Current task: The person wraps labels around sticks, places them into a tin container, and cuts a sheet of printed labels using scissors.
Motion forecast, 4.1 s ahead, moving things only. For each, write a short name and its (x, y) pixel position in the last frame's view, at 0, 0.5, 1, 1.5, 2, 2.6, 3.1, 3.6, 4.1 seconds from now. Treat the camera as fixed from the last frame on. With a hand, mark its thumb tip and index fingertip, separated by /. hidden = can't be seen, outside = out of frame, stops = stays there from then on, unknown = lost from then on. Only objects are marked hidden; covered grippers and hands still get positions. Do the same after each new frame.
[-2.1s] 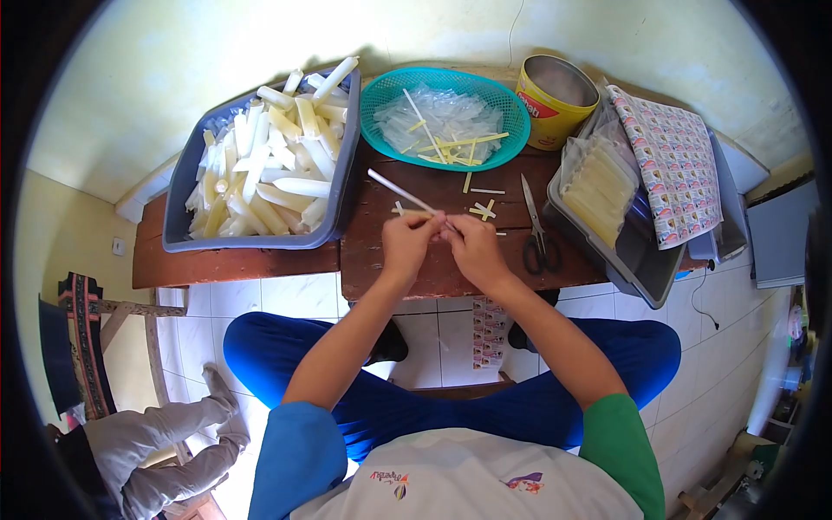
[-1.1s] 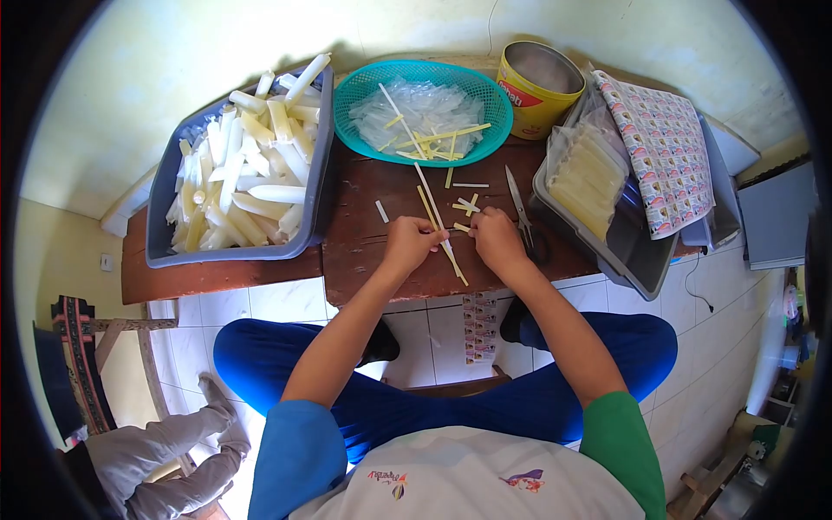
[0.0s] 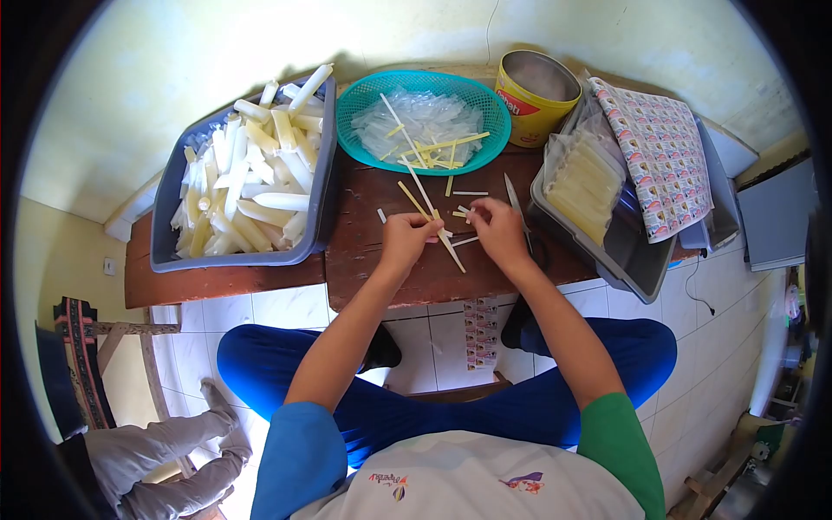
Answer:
bunch of long white and yellow paper strips: (433, 221) (434, 222) (442, 217) (444, 214) (428, 222) (429, 220) (438, 164) (441, 146) (441, 146)
cluster of small yellow paper scraps: (463, 212) (458, 214) (456, 213) (452, 214) (431, 216) (431, 214) (444, 173) hidden hidden
left hand: (441, 221)/(439, 223) (440, 223)/(435, 226) (452, 221)/(449, 223) (455, 220)/(452, 222) (431, 222)/(426, 225) (433, 221)/(427, 224) (445, 171)/(445, 175) (429, 139)/(423, 131) (389, 240)/(378, 225)
right hand: (467, 216)/(475, 208) (468, 218)/(466, 214) (458, 212)/(458, 208) (457, 211)/(455, 209) (481, 199)/(481, 187) (479, 197)/(480, 193) (453, 164)/(456, 166) (472, 156)/(474, 151) (429, 234)/(422, 226)

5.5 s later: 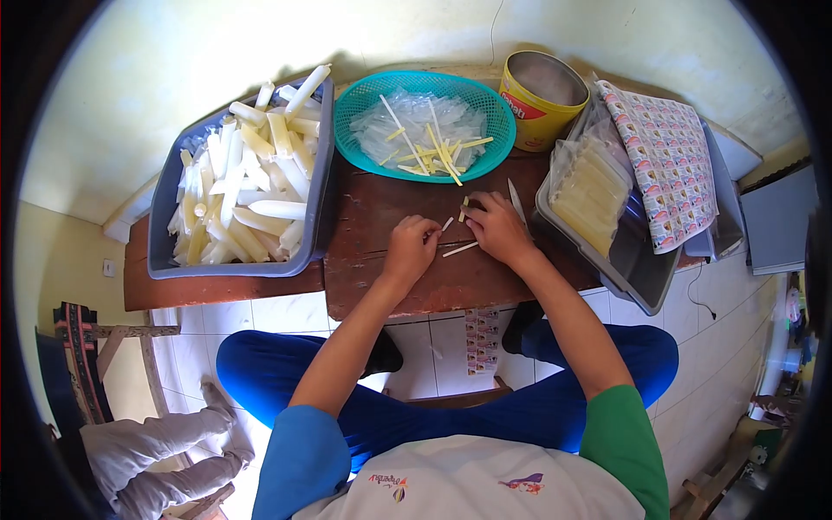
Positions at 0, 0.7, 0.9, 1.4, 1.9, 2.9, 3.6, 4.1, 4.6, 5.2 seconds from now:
short white paper scrap: (447, 224) (456, 256) (458, 254) hidden hidden hidden hidden hidden hidden hidden
short yellow paper scrap: (463, 211) (468, 257) (468, 258) hidden hidden hidden hidden hidden hidden hidden
left hand: (437, 234)/(437, 231) (453, 265)/(450, 260) (452, 262)/(448, 261) (452, 260)/(451, 257) (454, 262)/(452, 257) (415, 153)/(414, 131) (507, 208)/(508, 183) (548, 207)/(542, 203) (553, 206)/(534, 171) (654, 248)/(666, 205)
right hand: (474, 220)/(466, 207) (477, 263)/(472, 251) (476, 258)/(472, 247) (479, 257)/(477, 254) (476, 257)/(477, 252) (456, 146)/(459, 128) (538, 199)/(539, 184) (576, 244)/(574, 212) (585, 247)/(584, 221) (678, 235)/(689, 226)

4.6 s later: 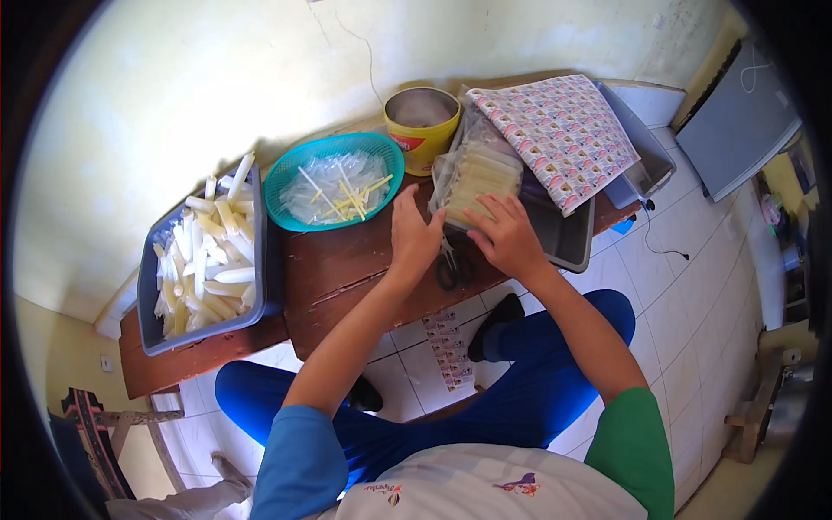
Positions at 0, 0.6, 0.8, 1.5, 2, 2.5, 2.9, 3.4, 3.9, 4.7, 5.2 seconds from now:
large printed label sheet: (559, 133) (559, 133) (561, 129) (558, 123) (546, 102) (472, 28) (343, 152) (348, 200) (353, 217) (354, 232) (352, 231)
left hand: (439, 210)/(415, 188) (551, 210)/(548, 168) (560, 212)/(560, 172) (562, 211)/(561, 164) (553, 182)/(530, 141) (446, 124)/(430, 104) (297, 204)/(308, 185) (319, 295)/(318, 290) (351, 315)/(345, 309) (349, 332)/(339, 319) (349, 325)/(331, 306)
right hand: (475, 233)/(465, 211) (574, 190)/(585, 177) (569, 196)/(583, 183) (576, 167)/(576, 167) (622, 125)/(617, 115) (650, 69)/(634, 36) (466, 151)/(456, 142) (416, 230)/(418, 216) (414, 250)/(441, 212) (411, 282)/(420, 245) (432, 263)/(425, 228)

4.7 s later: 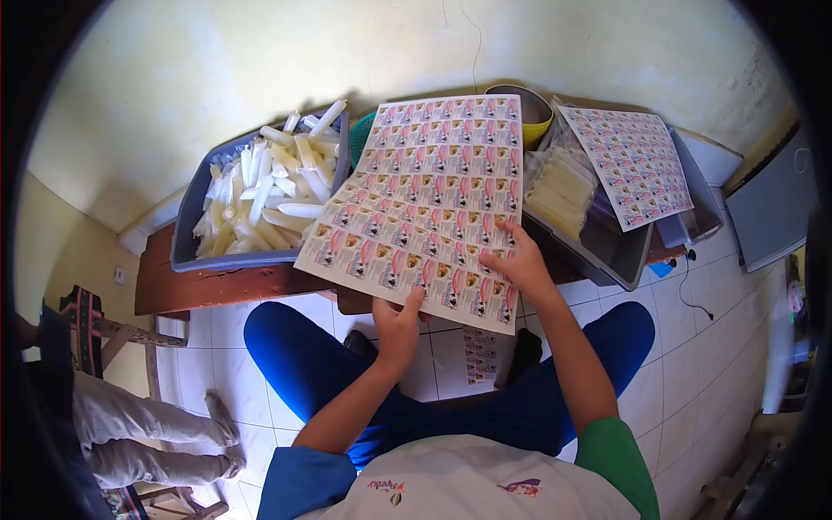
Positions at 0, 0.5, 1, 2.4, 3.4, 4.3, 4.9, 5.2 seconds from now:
large printed label sheet: (429, 201) (436, 200) (431, 144) (450, 144) (447, 137) (389, 201) (375, 182) (357, 206)
left hand: (418, 287)/(408, 274) (425, 279)/(409, 257) (412, 269)/(411, 264) (388, 220)/(386, 203) (387, 234)/(354, 193) (420, 271)/(410, 263) (399, 254)/(384, 248) (408, 260)/(400, 258)
right hand: (483, 259)/(496, 227) (512, 243)/(514, 208) (513, 200)/(523, 162) (540, 171)/(543, 145) (557, 172)/(563, 142) (470, 256)/(486, 243) (487, 207)/(500, 163) (467, 221)/(476, 178)

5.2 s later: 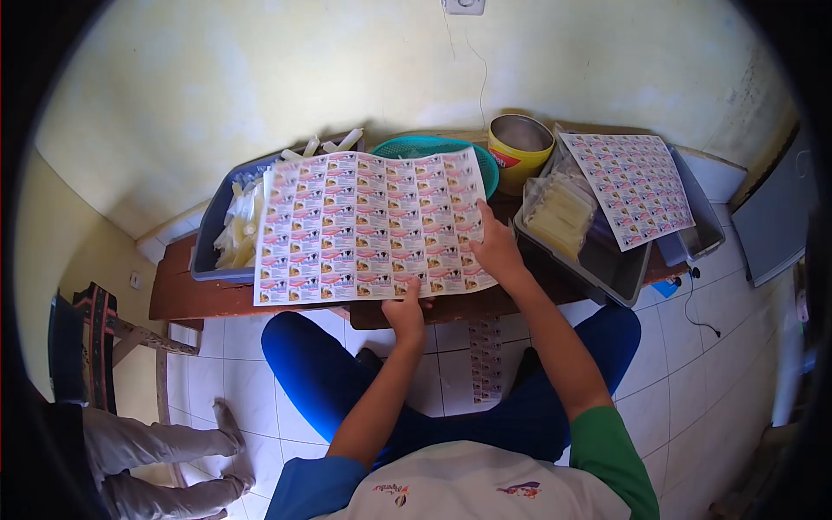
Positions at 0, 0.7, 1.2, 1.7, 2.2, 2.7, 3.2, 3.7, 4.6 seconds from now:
black-handled scissors: hidden (512, 244) (512, 244) (512, 244) (512, 244) (512, 244) (519, 260) (503, 283) (485, 264)
left hand: (417, 277)/(409, 275) (425, 285)/(426, 291) (429, 289)/(426, 291) (430, 296)/(427, 298) (434, 292)/(429, 291) (434, 285)/(434, 284) (431, 271)/(428, 268) stops
right hand: (472, 242)/(480, 203) (452, 261)/(463, 229) (472, 261)/(493, 225) (432, 225)/(440, 199) (458, 233)/(473, 207) (515, 280)/(520, 261) (514, 286)/(522, 264) (495, 304)/(499, 287) (476, 283)/(482, 263)

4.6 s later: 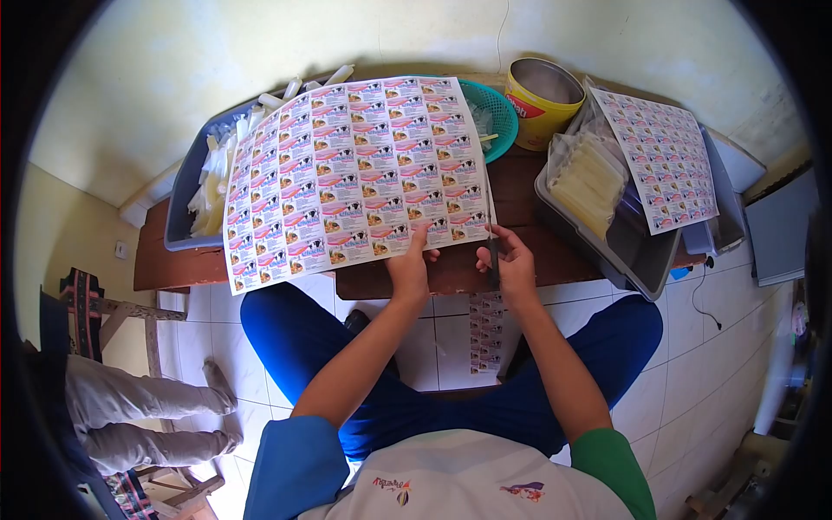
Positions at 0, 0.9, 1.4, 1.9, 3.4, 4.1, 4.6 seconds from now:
black-handled scissors: (491, 237) (481, 259) (480, 276) (472, 283) (512, 238) (514, 218) (506, 221)
left hand: (422, 228)/(420, 224) (434, 225)/(431, 221) (438, 219)/(433, 212) (438, 222)/(431, 214) (443, 226)/(438, 221) (404, 224)/(399, 219) (446, 222)/(447, 218)
right hand: (476, 253)/(486, 227) (467, 272)/(473, 244) (462, 291)/(473, 259) (460, 298)/(464, 271) (501, 249)/(520, 229) (508, 238)/(517, 226) (508, 249)/(514, 232)

